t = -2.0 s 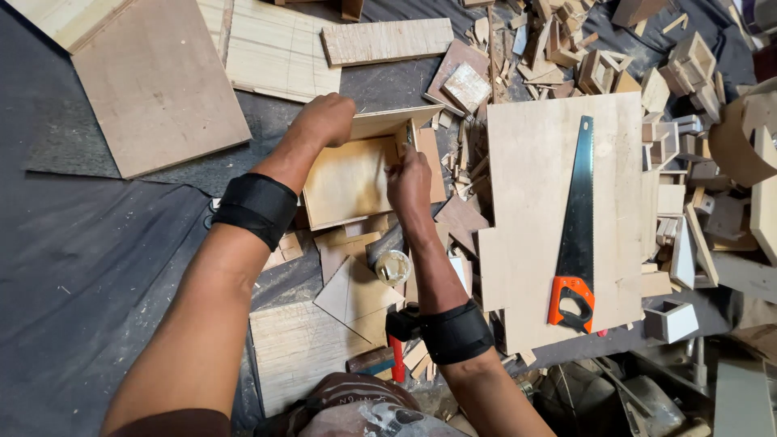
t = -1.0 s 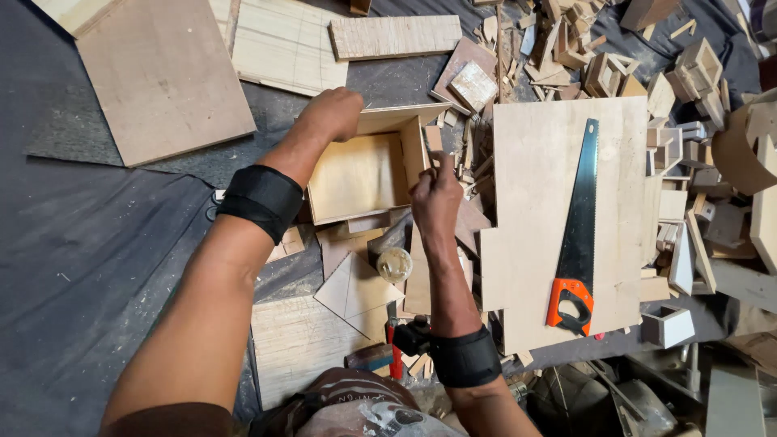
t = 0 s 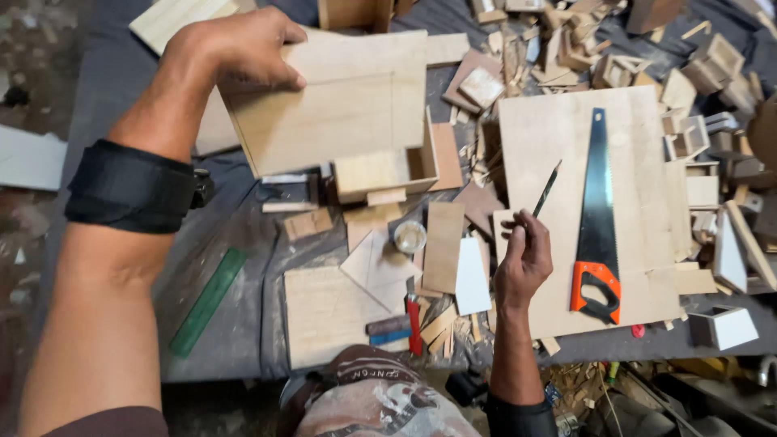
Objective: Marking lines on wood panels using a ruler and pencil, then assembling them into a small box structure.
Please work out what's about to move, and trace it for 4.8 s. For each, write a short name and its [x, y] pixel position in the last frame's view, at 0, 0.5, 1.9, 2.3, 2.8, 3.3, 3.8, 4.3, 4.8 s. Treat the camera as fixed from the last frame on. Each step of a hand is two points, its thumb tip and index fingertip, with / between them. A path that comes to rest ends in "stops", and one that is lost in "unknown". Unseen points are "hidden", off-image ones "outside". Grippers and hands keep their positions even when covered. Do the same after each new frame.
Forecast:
plywood panel with pencil lines: [334, 100] [305, 267] [297, 294] [304, 294] stops
dark green pencil: [545, 193] [405, 254] [354, 316] [381, 303] [371, 294] [369, 291] [367, 293] [374, 359] [360, 346]
green transparent ruler: [206, 301] [206, 301] [306, 310] [323, 310] [336, 306] stops
left hand: [298, 86]/[300, 62] [279, 243]/[289, 230] [318, 300]/[306, 299] [321, 342]/[323, 286] [331, 345]/[333, 284] stops
right hand: [518, 228]/[520, 212] [402, 284]/[406, 264] [350, 348]/[354, 328] [354, 336]/[376, 306] [355, 330]/[368, 304] [354, 330]/[366, 303] [353, 331]/[364, 306] [367, 364]/[369, 352] [359, 355]/[360, 344]

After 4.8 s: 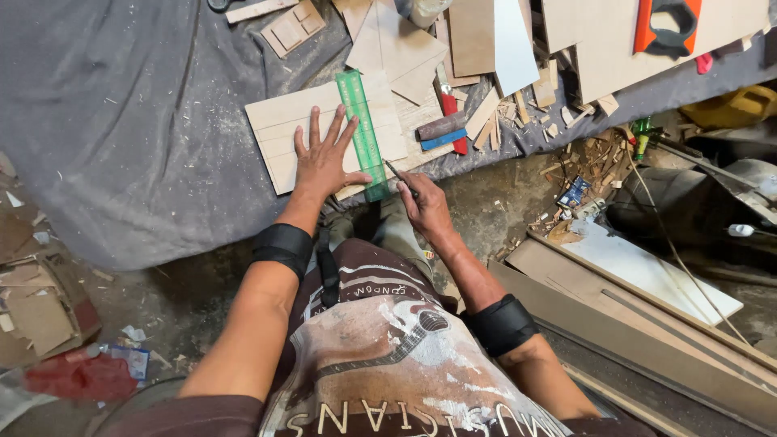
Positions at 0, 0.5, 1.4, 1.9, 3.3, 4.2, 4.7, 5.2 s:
dark green pencil: [399, 176] [397, 177] [398, 178] [397, 175] [390, 170] [382, 126] [386, 133] [402, 175]
right hand: [399, 185]/[399, 173] [397, 185]/[396, 174] [401, 186]/[399, 177] [402, 184]/[401, 174] [396, 184]/[392, 172] [387, 136]/[384, 123] [392, 136]/[389, 128] [408, 185]/[404, 177]

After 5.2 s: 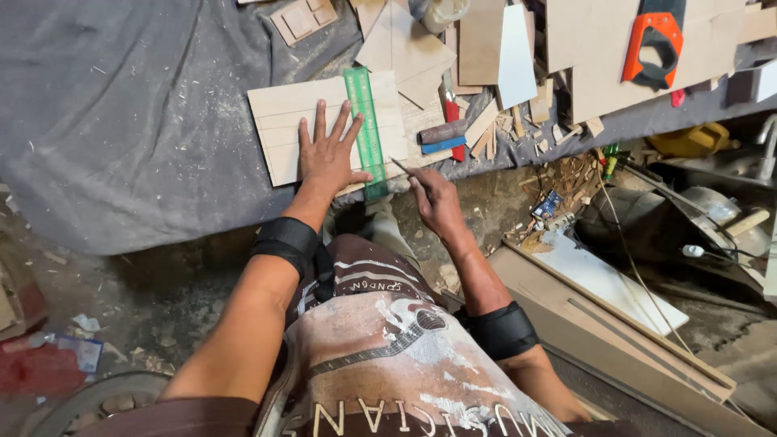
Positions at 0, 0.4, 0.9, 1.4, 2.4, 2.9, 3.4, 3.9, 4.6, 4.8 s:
plywood panel with pencil lines: [329, 126] [328, 124] [325, 125] [327, 126] [326, 120] [345, 105] [359, 136] [350, 121] [396, 144] [388, 162]
dark green pencil: [406, 170] [393, 116] [386, 113] [408, 174] [379, 170] hidden hidden hidden hidden hidden
green transparent ruler: [367, 132] [366, 132] [364, 131] [366, 132] [363, 126] [529, 98] [520, 42] stops
rough-grained plywood board: [419, 124] [419, 124] [419, 124] [419, 124] [419, 124] [419, 124] [419, 124] [419, 124] [370, 91] [363, 91]
blue and brown sanding block: [442, 136] [442, 136] [442, 136] [442, 136] [442, 136] [442, 136] [485, 124] hidden hidden hidden
left hand: [373, 182]/[361, 113] [372, 182]/[361, 111] [370, 181]/[359, 112] [375, 182]/[362, 111] [274, 143]/[259, 134] [291, 131]/[295, 127] [299, 164]/[308, 157] [301, 146]/[316, 146] [314, 131]/[321, 147] [301, 134]/[305, 155]
right hand: [411, 181]/[407, 172] [402, 130]/[398, 117] [392, 127]/[388, 112] [416, 190]/[411, 177] [363, 185]/[389, 158] [507, 149]/[523, 142] [477, 119]/[482, 98] [461, 123]/[470, 115] [448, 139]/[449, 132] [442, 139]/[436, 136]

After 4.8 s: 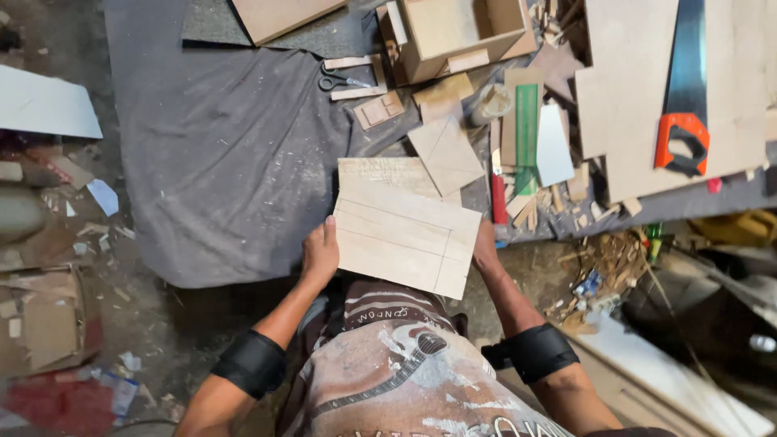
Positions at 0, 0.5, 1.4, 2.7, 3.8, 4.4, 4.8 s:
plywood panel with pencil lines: [404, 242] [321, 233] [304, 223] [350, 222] [338, 200] [320, 200] [324, 177]
dark green pencil: hidden hidden hidden [395, 258] [381, 242] [395, 239] [392, 217]
rough-grained plywood board: [388, 178] [300, 177] [292, 238] stops
small plywood square with diagonal lines: [446, 154] [446, 154] [401, 144] [451, 161] stops
left hand: [329, 217]/[332, 233] [248, 227]/[259, 235] [248, 243]/[256, 242] [312, 200]/[301, 184] [307, 213]/[299, 200] [267, 197]/[253, 171] [269, 191]/[258, 172]
right hand: [456, 222]/[452, 219] [375, 221]/[383, 209] [416, 152]/[417, 157] [385, 257]/[384, 253] [371, 240]/[376, 229] [388, 236]/[393, 239] [381, 221]/[382, 224]

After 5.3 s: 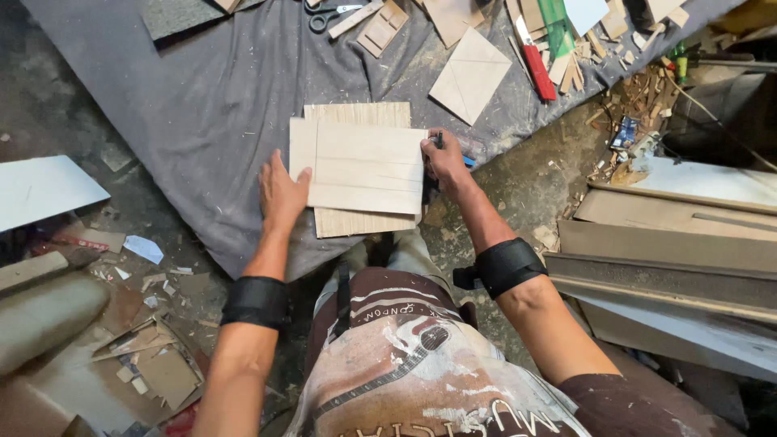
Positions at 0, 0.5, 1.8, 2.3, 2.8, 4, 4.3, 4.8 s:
plywood panel with pencil lines: [359, 166] [363, 192] [373, 159] [375, 149] [345, 157] [318, 148] [340, 162] [381, 142]
dark green pencil: [438, 141] [450, 186] [449, 199] [452, 181] [483, 82] [516, 55] stops
hand saw with orange handle: hidden hidden hidden hidden hidden outside outside [610, 189]
left hand: [309, 173]/[274, 150] [317, 174]/[304, 174] [345, 114]/[329, 99] [340, 107]/[325, 78] [351, 148]/[342, 120] [367, 164]/[328, 139] [370, 160]/[351, 143] [402, 153]/[401, 128]
right hand: [422, 142]/[424, 138] [417, 191]/[421, 185] [407, 198]/[409, 203] [425, 192]/[428, 199] [460, 114]/[471, 93] outside [701, 30]/[704, 35] [578, 234]/[576, 242]

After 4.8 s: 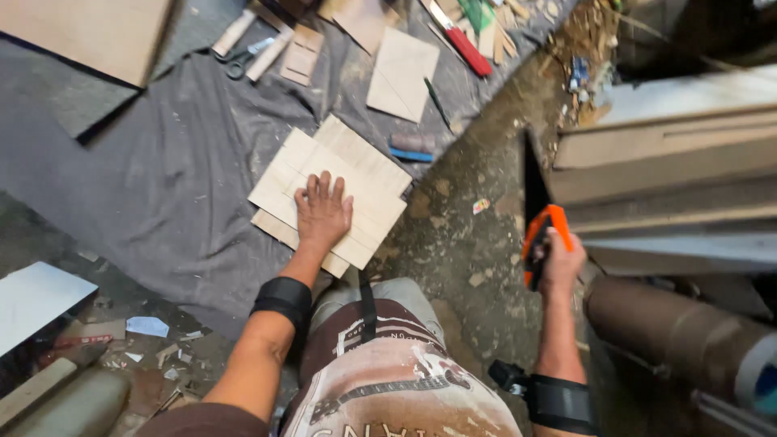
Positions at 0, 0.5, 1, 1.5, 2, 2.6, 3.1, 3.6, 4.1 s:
plywood panel with pencil lines: [327, 198] [374, 95] [401, 99] [371, 105] [373, 108] [361, 122] [358, 133] [313, 110] [269, 180]
hand saw with orange handle: [539, 206] [467, 237] [457, 260] [450, 153] [448, 154] [458, 205] [475, 212] [489, 212] [502, 135]
left hand: [350, 202]/[341, 179] [393, 100]/[396, 74] [434, 112]/[425, 71] [417, 120]/[416, 84] [421, 123]/[419, 85] [315, 112]/[295, 84] [303, 121]/[295, 97] [311, 139]/[289, 93] [271, 199]/[246, 158]
right hand: [550, 229]/[550, 238] [472, 244]/[469, 256] [466, 267]/[465, 264] [441, 200]/[451, 193] [439, 201]/[451, 195] [462, 248]/[468, 239] [486, 259]/[488, 248] [504, 265]/[504, 251] [556, 208]/[533, 201]

